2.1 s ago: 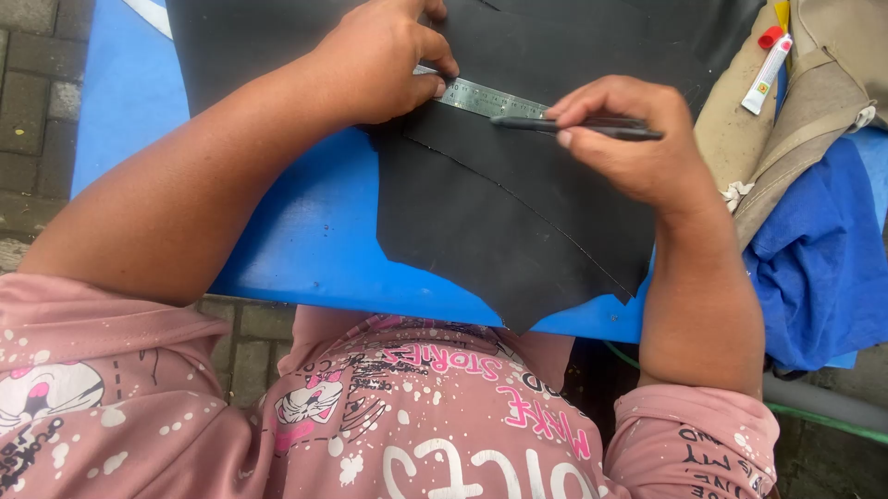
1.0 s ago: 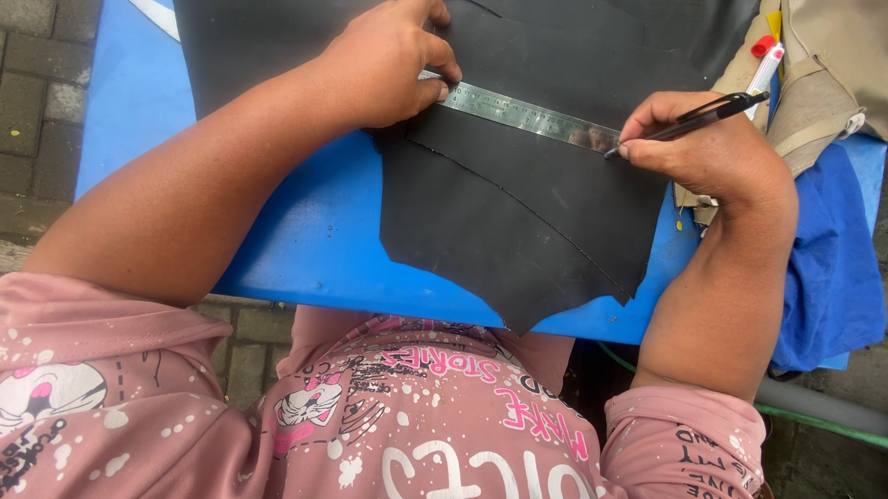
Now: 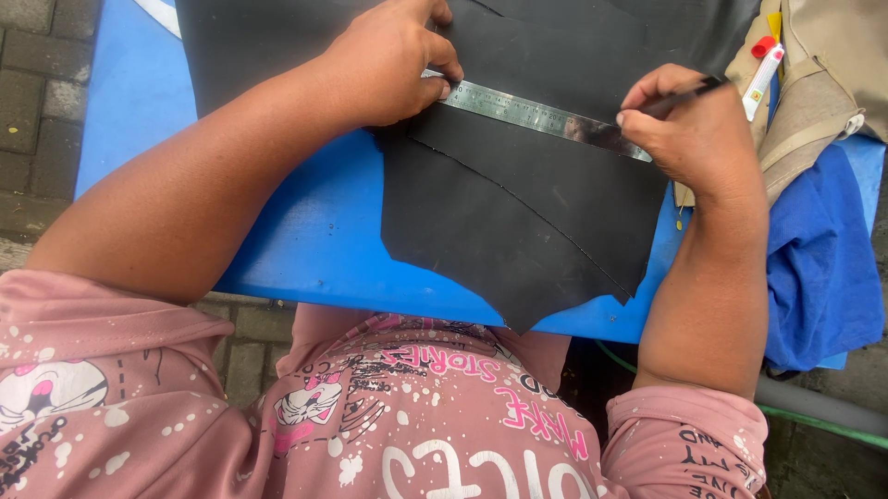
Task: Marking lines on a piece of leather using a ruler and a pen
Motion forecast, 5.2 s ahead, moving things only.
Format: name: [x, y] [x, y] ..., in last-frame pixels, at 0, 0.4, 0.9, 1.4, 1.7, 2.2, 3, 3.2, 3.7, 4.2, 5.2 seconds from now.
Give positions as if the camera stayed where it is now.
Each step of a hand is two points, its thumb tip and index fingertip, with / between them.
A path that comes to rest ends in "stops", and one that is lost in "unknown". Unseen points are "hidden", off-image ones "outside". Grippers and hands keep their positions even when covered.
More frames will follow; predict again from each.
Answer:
black pen: [669, 103] [642, 55] [657, 87] [613, 79] [523, 89] [509, 79] [434, 46] [428, 49] [486, 98] [656, 156] [748, 155]
steel ruler: [505, 108] [506, 112] [516, 116] [515, 117] [516, 117] [512, 117] [488, 118] [483, 119] [497, 112] [517, 121] [500, 113]
left hand: [442, 87]/[455, 77] [441, 89]/[456, 69] [405, 112]/[409, 57] [398, 97]/[407, 64] [394, 98]/[406, 60] [390, 101]/[407, 57] [350, 28]/[390, 25] [351, 24]/[392, 23] [378, 78]/[388, 58] [421, 60]/[432, 48] [497, 246]/[528, 161]
right hand: [629, 118]/[626, 116] [596, 97]/[606, 79] [633, 61]/[642, 52] [625, 58]/[631, 62] [532, 93]/[532, 77] [525, 71]/[519, 65] [431, 34]/[431, 29] [419, 45]/[418, 38] [491, 96]/[489, 88] [663, 146]/[655, 144] [697, 152]/[706, 147]

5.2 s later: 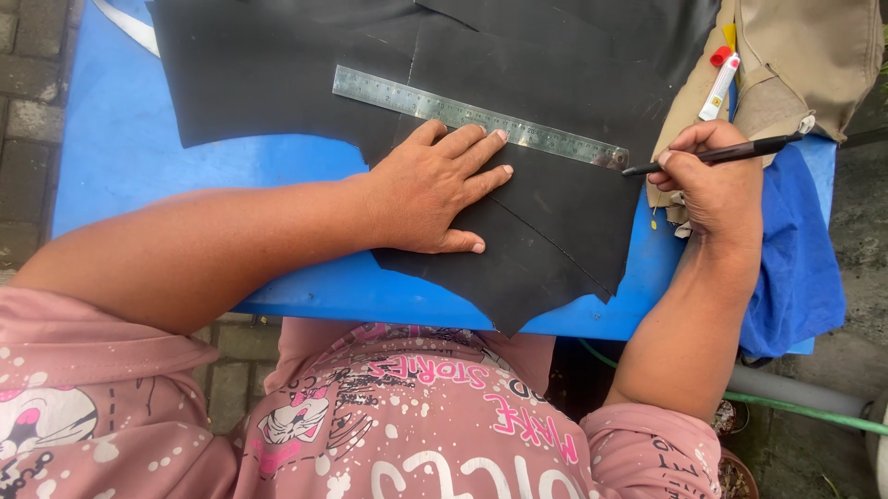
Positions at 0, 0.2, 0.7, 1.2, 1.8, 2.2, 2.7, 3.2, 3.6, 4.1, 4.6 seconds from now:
black pen: [712, 154] [721, 147] [669, 131] [714, 142] [713, 139] [672, 131] [548, 93] [492, 52] [421, 43] [411, 69] [594, 117]
left hand: [483, 249]/[509, 166] [482, 248]/[509, 168] [484, 248]/[512, 166] [482, 249]/[510, 168] [483, 248]/[509, 167] [485, 247]/[513, 168] [479, 243]/[507, 161] [489, 248]/[507, 160] [492, 250]/[508, 163] [491, 251]/[507, 165] [490, 232]/[512, 169]
right hand: [666, 153]/[674, 148] [679, 142]/[683, 137] [623, 126]/[642, 120] [710, 108]/[742, 107] [742, 118]/[754, 115] [697, 111]/[716, 109] [560, 86]/[576, 77] [510, 35]/[515, 33] [435, 21]/[439, 22] [419, 51]/[420, 55] [606, 105]/[605, 104]

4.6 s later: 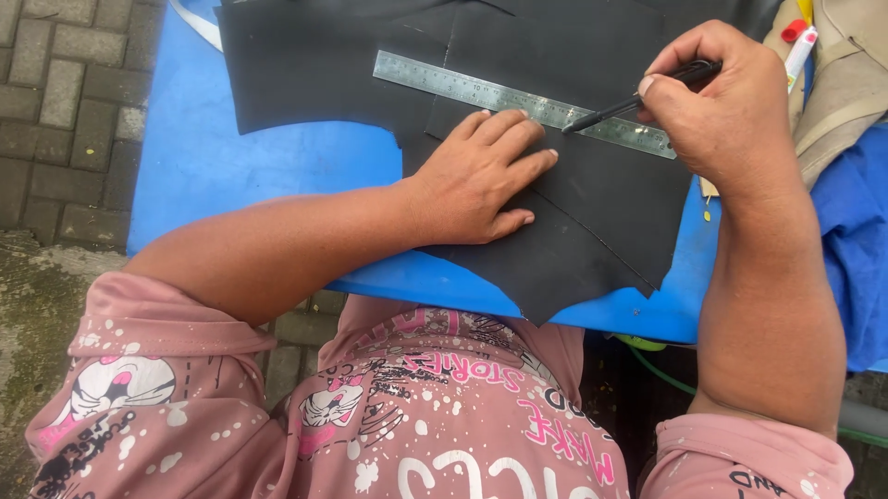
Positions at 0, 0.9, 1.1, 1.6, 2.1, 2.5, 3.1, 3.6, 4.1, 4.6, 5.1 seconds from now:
black pen: [640, 98] [732, 110] [727, 106] [792, 96] [688, 89] [729, 87] [712, 91] [554, 91] [635, 78] [592, 16] [456, 9]
left hand: [528, 220]/[551, 155] [532, 221]/[553, 144] [531, 221]/[551, 144] [531, 221]/[553, 145] [531, 231]/[572, 147] [533, 192]/[521, 118] [531, 191]/[527, 113] stops
right hand: [653, 85]/[652, 84] [712, 110]/[710, 103] [708, 107]/[708, 97] [771, 93]/[787, 82] [666, 78]/[682, 71] [707, 86]/[745, 68] [789, 42]/[761, 61] [597, 83]/[596, 82] [663, 60]/[656, 43] [552, 31]/[560, 48] [428, 14]/[432, 16]

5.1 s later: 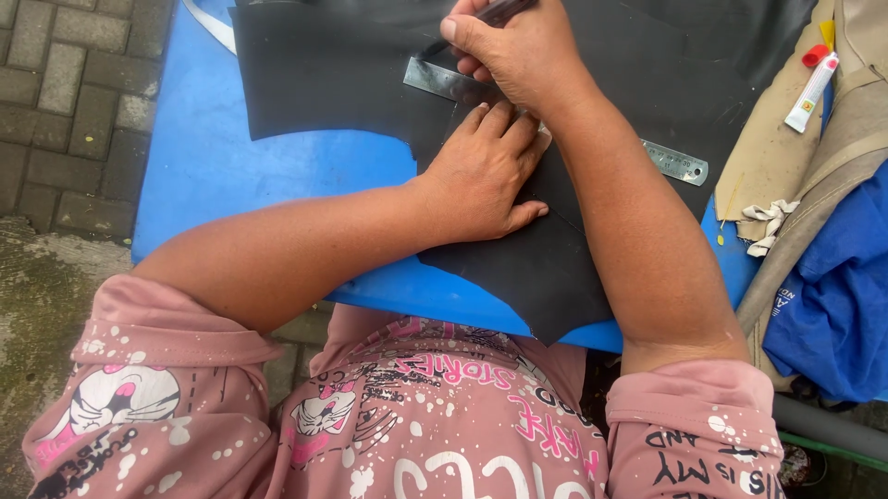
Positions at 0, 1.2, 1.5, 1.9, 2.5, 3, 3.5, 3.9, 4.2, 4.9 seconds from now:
black pen: [479, 22] [799, 125] [739, 127] [665, 115] [668, 104] [649, 121] [488, 44] [445, 64] [535, 83] [726, 130]
left hand: [545, 212]/[543, 128] [546, 210]/[544, 130] [547, 208]/[543, 127] [546, 209]/[543, 126] [540, 193]/[552, 115] [524, 168]/[516, 92] [529, 218]/[506, 138] [526, 217]/[505, 152] [526, 220]/[503, 166] [537, 219]/[538, 135]
right hand: [449, 25]/[453, 28] [749, 135]/[754, 144] [728, 141]/[724, 155] [621, 114]/[625, 127] [613, 97]/[620, 98] [596, 121]/[605, 130] [463, 52]/[454, 40] [428, 76]/[417, 75] [511, 91]/[501, 93] [692, 138]/[681, 141]

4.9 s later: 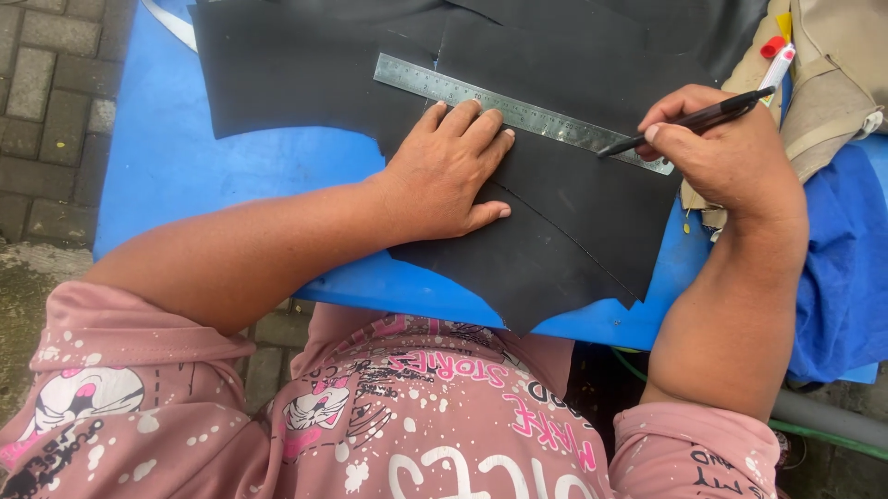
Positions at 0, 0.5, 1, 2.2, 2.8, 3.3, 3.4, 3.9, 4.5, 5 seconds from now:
black pen: [685, 122] [742, 129] [743, 105] [443, 29] [686, 90] [751, 108] [757, 105] [689, 97] [683, 94] [686, 89]
left hand: [509, 213]/[507, 131] [506, 214]/[507, 131] [509, 212]/[508, 130] [510, 213]/[508, 129] [513, 211]/[509, 128] [509, 211]/[506, 125] [508, 211]/[504, 127] [458, 55]/[418, 52] [455, 46]/[438, 53] [480, 96]/[479, 34]
right hand: [654, 130]/[644, 134] [720, 140]/[699, 144] [721, 118]/[702, 123] [422, 37]/[413, 33] [656, 94]/[648, 90] [720, 115]/[706, 115] [726, 113]/[715, 115] [665, 102]/[652, 103] [659, 99]/[643, 99] [655, 85]/[649, 82]

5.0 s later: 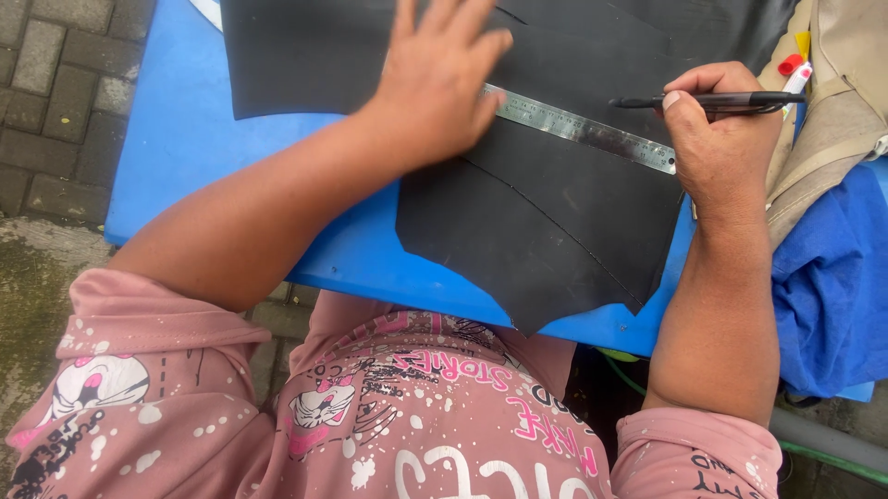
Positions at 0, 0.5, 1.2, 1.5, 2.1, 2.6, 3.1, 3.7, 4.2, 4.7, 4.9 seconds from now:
black pen: [708, 101] [672, 114] [767, 125] [758, 130] [663, 133] [626, 122] [580, 135] [756, 142] [717, 100] [630, 88] [628, 72]
left hand: [501, 96]/[505, 34] [531, 210]/[538, 122] [531, 209]/[535, 124] [531, 209]/[535, 123] [531, 209]/[534, 124] [525, 203]/[547, 94] [488, 151]/[539, 62] [487, 163]/[545, 82] [509, 182]/[529, 129] stops
right hand: [677, 95]/[671, 92] [643, 113]/[633, 109] [739, 139]/[724, 137] [733, 143]/[722, 146] [649, 148]/[652, 146] [598, 121]/[590, 119] [550, 133]/[542, 126] [724, 156]/[714, 152] [703, 110]/[704, 127] [613, 92]/[606, 89] [589, 73]/[594, 67]

